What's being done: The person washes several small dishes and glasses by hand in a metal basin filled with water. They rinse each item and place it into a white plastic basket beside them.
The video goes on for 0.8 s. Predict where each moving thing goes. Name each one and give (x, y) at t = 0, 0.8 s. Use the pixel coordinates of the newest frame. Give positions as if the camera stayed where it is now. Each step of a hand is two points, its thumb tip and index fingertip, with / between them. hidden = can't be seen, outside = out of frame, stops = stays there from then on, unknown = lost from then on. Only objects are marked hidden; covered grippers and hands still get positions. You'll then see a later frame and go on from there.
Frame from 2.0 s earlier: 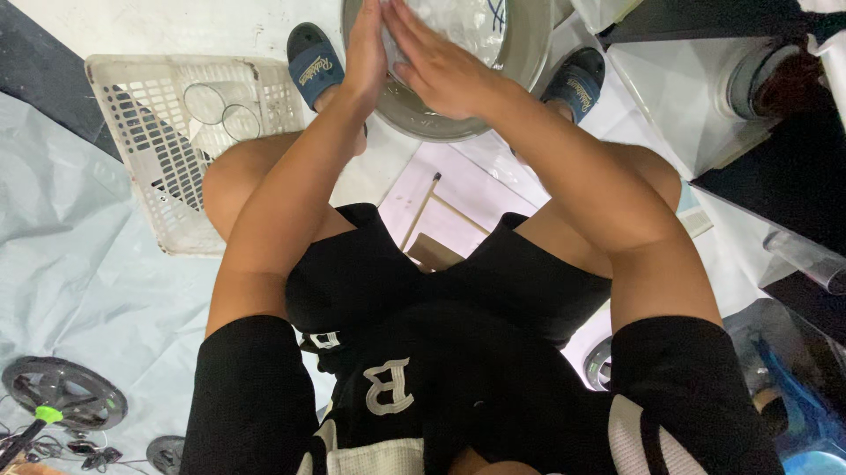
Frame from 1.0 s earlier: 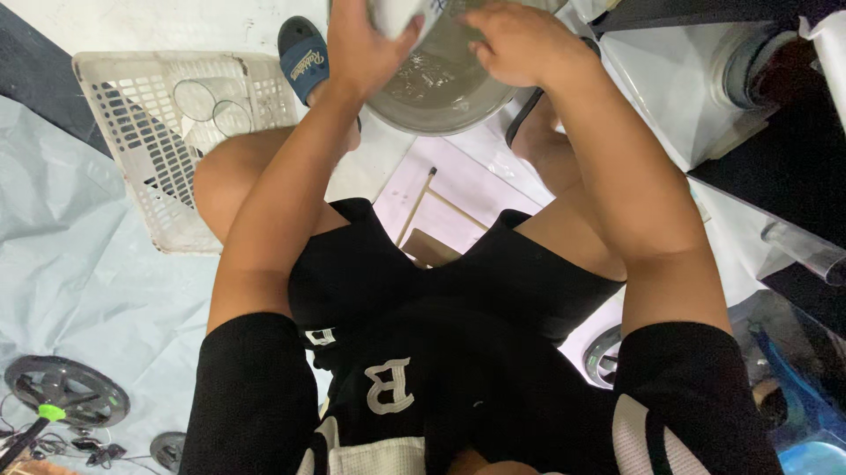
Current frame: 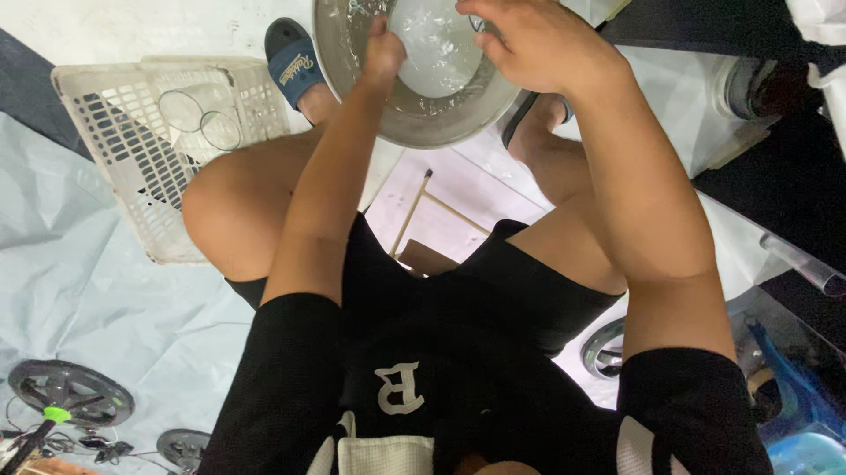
white bowl with blue pattern: (435, 46) (410, 43)
left hand: (399, 29)/(405, 3) (354, 10)/(373, 4)
right hand: (479, 39)/(464, 8) (417, 46)/outside

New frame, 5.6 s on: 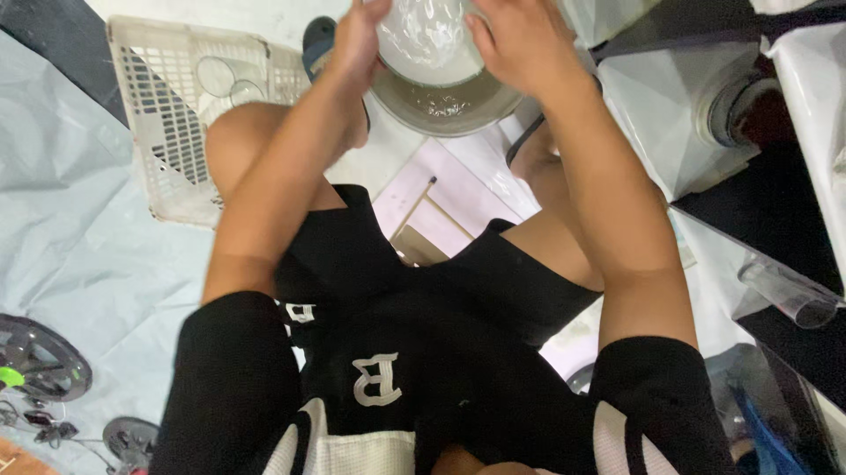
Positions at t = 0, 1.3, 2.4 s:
white bowl with blue pattern: (430, 29) (436, 47) (434, 42)
left hand: outside/(398, 2) (390, 17)/(393, 4) (389, 6)/outside

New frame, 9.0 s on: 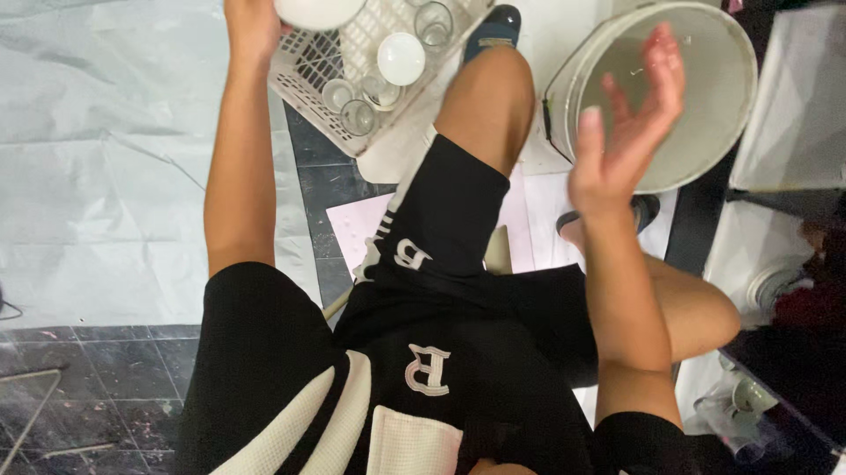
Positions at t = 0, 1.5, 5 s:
white bowl with blue pattern: (317, 8) (342, 33) (338, 50)
left hand: outside (337, 16)/outside unknown
right hand: (589, 109)/(649, 63) (372, 109)/(366, 66) (765, 226)/(791, 221)

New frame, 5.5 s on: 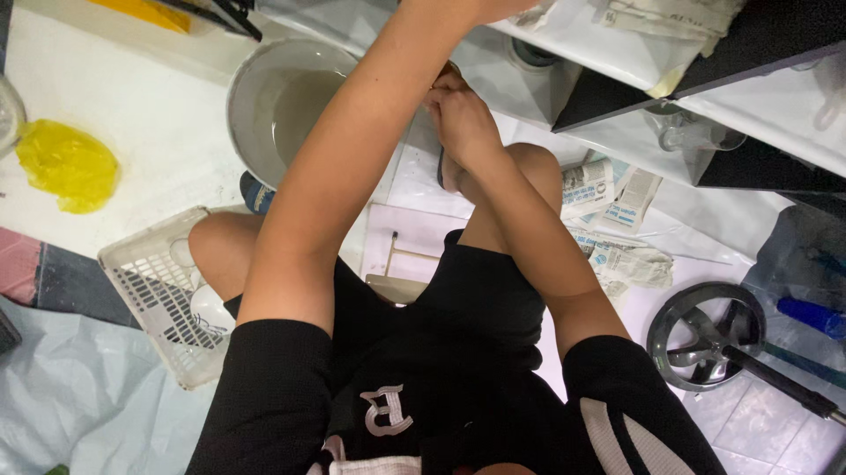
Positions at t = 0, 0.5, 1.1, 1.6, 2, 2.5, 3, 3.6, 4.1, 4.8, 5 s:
small amber glass: (449, 71) (381, 131) (301, 118) (320, 107) (316, 106) (312, 105) (307, 104) (317, 103) hidden hidden hidden
right hand: (433, 108)/(426, 102) (381, 149)/(381, 141) (331, 150)/(317, 80) (317, 117)/(302, 90) (334, 138)/(323, 118) unknown

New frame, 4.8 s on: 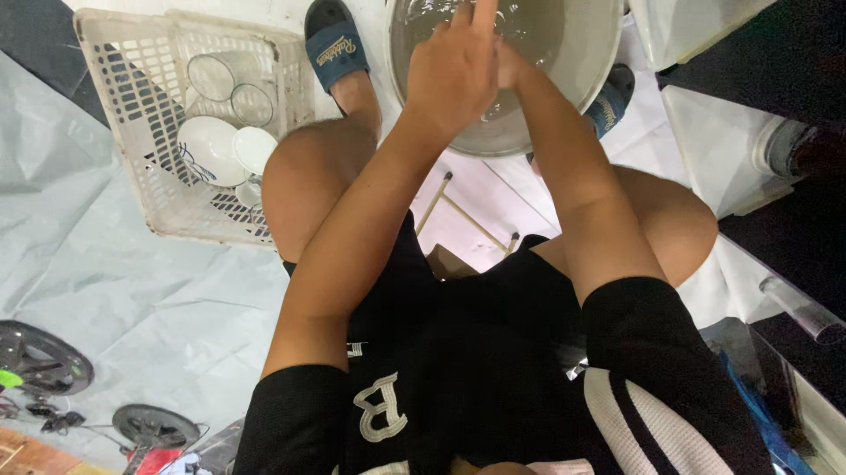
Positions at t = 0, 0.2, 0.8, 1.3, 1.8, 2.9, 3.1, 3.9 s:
small amber glass: hidden hidden hidden hidden (513, 19) (483, 53) (467, 57) (496, 21)
left hand: (493, 46)/outside (484, 57)/outside (483, 61)/(491, 11) (475, 71)/(474, 38) (497, 56)/outside (489, 72)/(482, 31) (473, 74)/(458, 49) (512, 41)/outside
right hand: (435, 43)/(423, 23) (443, 23)/(432, 15) (436, 31)/(430, 21) (445, 15)/(434, 17) (503, 43)/(491, 31) (529, 67)/(517, 37) (521, 61)/(512, 31) (550, 64)/(516, 35)

